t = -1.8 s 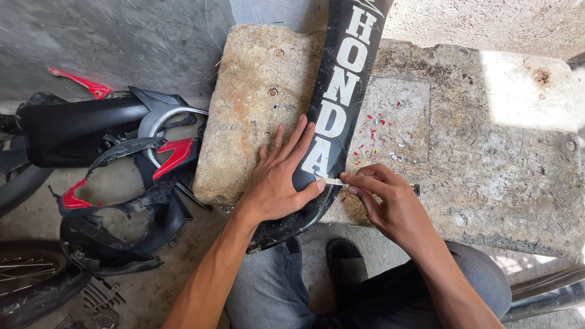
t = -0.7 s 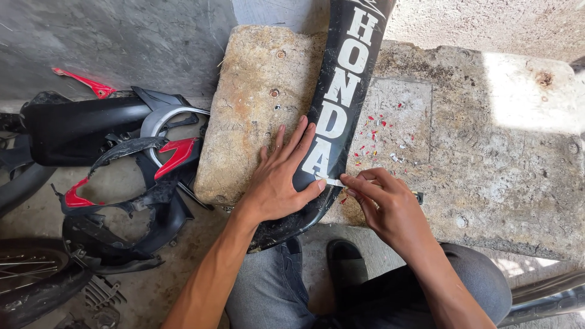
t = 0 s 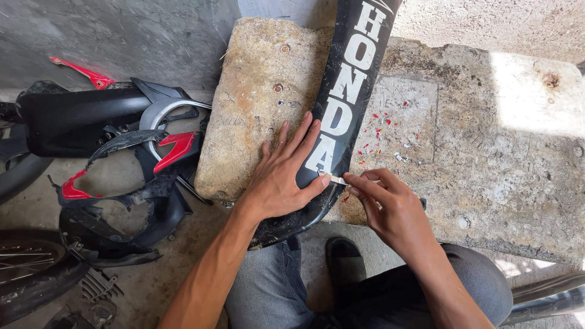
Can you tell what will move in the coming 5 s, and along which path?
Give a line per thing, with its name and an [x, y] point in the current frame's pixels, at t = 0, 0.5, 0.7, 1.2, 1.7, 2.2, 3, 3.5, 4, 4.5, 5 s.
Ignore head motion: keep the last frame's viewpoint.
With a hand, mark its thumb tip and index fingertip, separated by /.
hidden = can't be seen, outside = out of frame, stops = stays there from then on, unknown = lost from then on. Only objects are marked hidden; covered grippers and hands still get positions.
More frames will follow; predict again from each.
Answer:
cream-handled utility knife: [348, 183] [347, 178] [333, 182] [326, 183] [328, 172] [338, 164] [328, 165] [328, 164] [331, 166] [340, 166] [337, 162]
left hand: [325, 180]/[318, 122] [327, 193]/[311, 122] [330, 196]/[312, 124] [327, 196]/[314, 123] [327, 194]/[314, 123] [330, 193]/[316, 121] stops
right hand: [354, 189]/[347, 180] [334, 180]/[330, 168] [336, 186]/[323, 173] [334, 190]/[335, 174] [333, 179]/[333, 174] [332, 178]/[334, 174] [333, 177]/[333, 177] [333, 176]/[331, 174] [332, 173]/[330, 168] [335, 170]/[332, 169] [329, 170]/[332, 175]

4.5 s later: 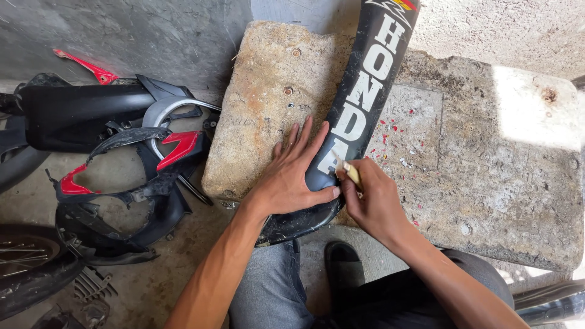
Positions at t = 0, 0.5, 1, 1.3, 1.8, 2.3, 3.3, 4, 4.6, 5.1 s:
cream-handled utility knife: [349, 170] [346, 167] [362, 170] [370, 165] [408, 150] [355, 172] [341, 167] [339, 165] [341, 159] [340, 164]
right hand: [344, 174]/[341, 173] [339, 174]/[341, 179] [343, 173]/[348, 184] [347, 170]/[348, 182] [390, 155]/[396, 148] [339, 179]/[340, 178] [342, 170]/[340, 165] [337, 173]/[338, 167] [337, 163]/[334, 160] [339, 168]/[335, 166]

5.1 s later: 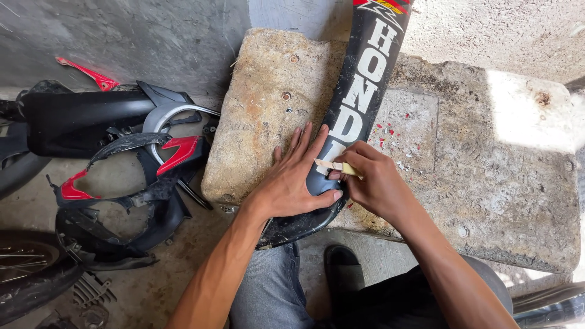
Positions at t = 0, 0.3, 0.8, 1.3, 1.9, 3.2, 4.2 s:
cream-handled utility knife: [341, 167] [348, 159] [419, 134] [345, 170] [349, 170] [362, 160] [423, 122]
left hand: [334, 196]/[324, 125] [331, 194]/[323, 124] [336, 195]/[322, 124] [335, 197]/[333, 130] [336, 194]/[332, 129] [334, 196]/[331, 132] [337, 199]/[334, 134]
right hand: [340, 171]/[336, 169] [345, 163]/[335, 161] [396, 131]/[397, 126] [349, 174]/[342, 169] [344, 174]/[340, 164] [342, 155]/[345, 160] [387, 121]/[398, 110]

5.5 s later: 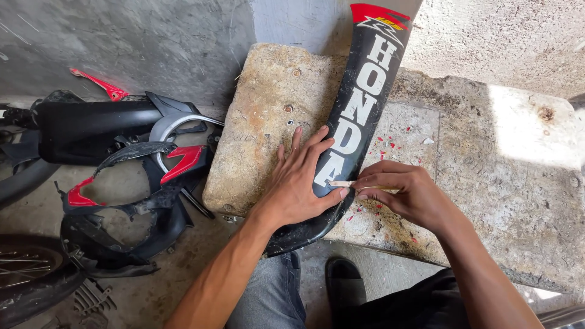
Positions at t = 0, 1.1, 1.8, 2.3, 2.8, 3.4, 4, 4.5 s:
cream-handled utility knife: [354, 184] [357, 183] [358, 184] [358, 188] [357, 188] [365, 185] [371, 189] [368, 188]
left hand: [345, 192]/[331, 141] [339, 183]/[329, 142] [340, 184]/[329, 143] [340, 190]/[329, 144] [341, 187]/[329, 141] [340, 190]/[331, 144] [328, 169]/[330, 143] [336, 192]/[333, 144]

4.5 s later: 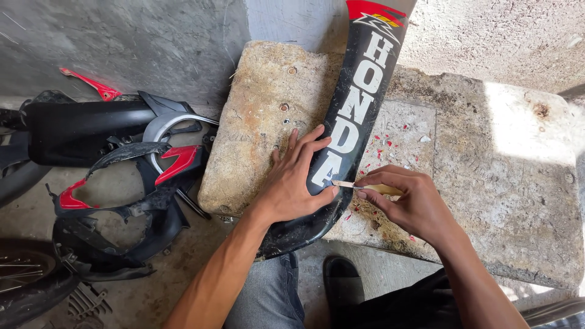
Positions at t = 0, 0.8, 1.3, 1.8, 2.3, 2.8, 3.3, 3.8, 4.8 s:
right hand: [362, 195]/[359, 189] [359, 193]/[354, 191] [357, 193]/[353, 190] [357, 194]/[351, 191] [360, 193]/[354, 189] [359, 194]/[355, 191] [356, 195]/[352, 193] [356, 195]/[353, 195] [350, 192]/[344, 192]

